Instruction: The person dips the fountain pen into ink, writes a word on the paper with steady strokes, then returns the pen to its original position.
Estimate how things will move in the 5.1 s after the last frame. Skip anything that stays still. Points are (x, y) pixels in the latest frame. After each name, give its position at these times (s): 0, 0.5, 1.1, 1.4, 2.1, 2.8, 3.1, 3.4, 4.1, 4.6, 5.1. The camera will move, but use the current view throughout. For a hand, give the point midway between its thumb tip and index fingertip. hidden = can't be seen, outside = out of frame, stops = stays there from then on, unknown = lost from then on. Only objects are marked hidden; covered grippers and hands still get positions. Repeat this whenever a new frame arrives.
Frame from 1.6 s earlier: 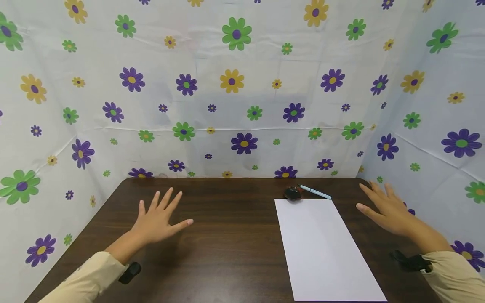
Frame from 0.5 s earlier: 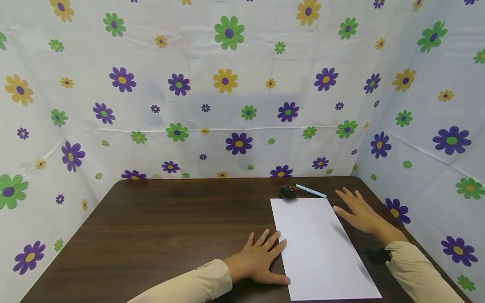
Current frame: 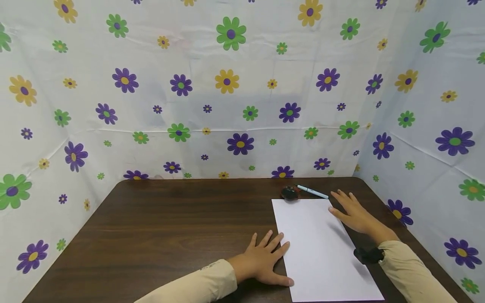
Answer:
light blue fountain pen: (313, 192) (313, 192) (309, 190) (308, 190) (306, 190) (306, 184) (306, 181) (302, 182) (320, 181) (316, 185) (309, 187)
right hand: (332, 203) (316, 191) (309, 188) (307, 188) (305, 189) (307, 183) (306, 181) (308, 177) (308, 182) (304, 186) (299, 192)

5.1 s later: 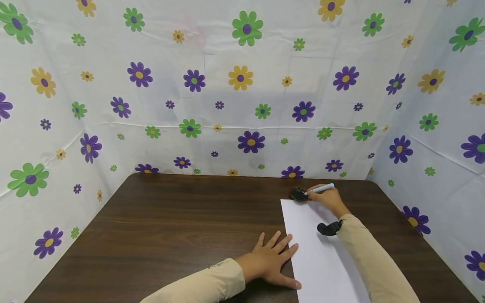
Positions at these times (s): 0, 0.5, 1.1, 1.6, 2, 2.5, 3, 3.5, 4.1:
light blue fountain pen: (321, 189) (314, 188) (316, 188) (314, 189) (313, 188) (315, 188) (314, 188) (322, 188) (343, 205)
right hand: (309, 194) (305, 195) (308, 194) (306, 196) (305, 194) (307, 196) (306, 195) (311, 193) (327, 211)

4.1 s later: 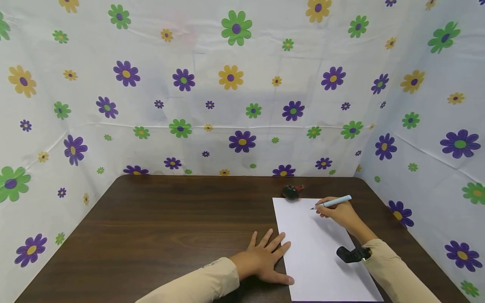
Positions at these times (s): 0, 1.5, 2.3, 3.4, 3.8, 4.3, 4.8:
light blue fountain pen: (333, 202) (318, 217) (323, 217) (337, 216) (338, 214) (327, 209) (324, 210)
right hand: (317, 208) (308, 227) (313, 227) (326, 226) (325, 222) (316, 216) (315, 217)

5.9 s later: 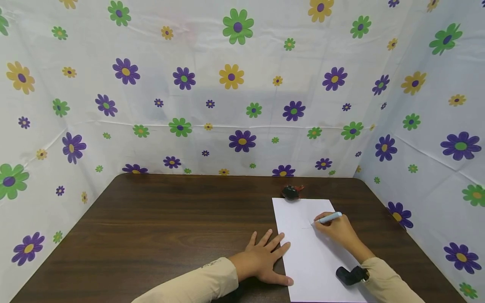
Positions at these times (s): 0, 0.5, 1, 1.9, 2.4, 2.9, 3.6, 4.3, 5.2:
light blue fountain pen: (327, 219) (328, 223) (328, 229) (324, 239) (328, 235) (332, 225) (330, 223) (339, 229) (347, 233)
right hand: (317, 225) (318, 229) (317, 236) (313, 246) (315, 242) (319, 231) (320, 231) (329, 238) (337, 243)

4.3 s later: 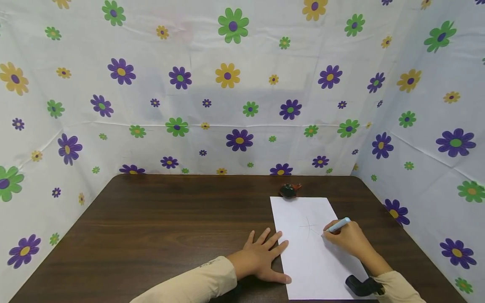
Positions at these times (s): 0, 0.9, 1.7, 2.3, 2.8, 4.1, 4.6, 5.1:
light blue fountain pen: (336, 226) (344, 230) (346, 230) (345, 221) (341, 217) (323, 222) (326, 212) (313, 197)
right hand: (327, 236) (334, 241) (336, 241) (327, 227) (325, 215) (323, 212) (324, 207) (315, 197)

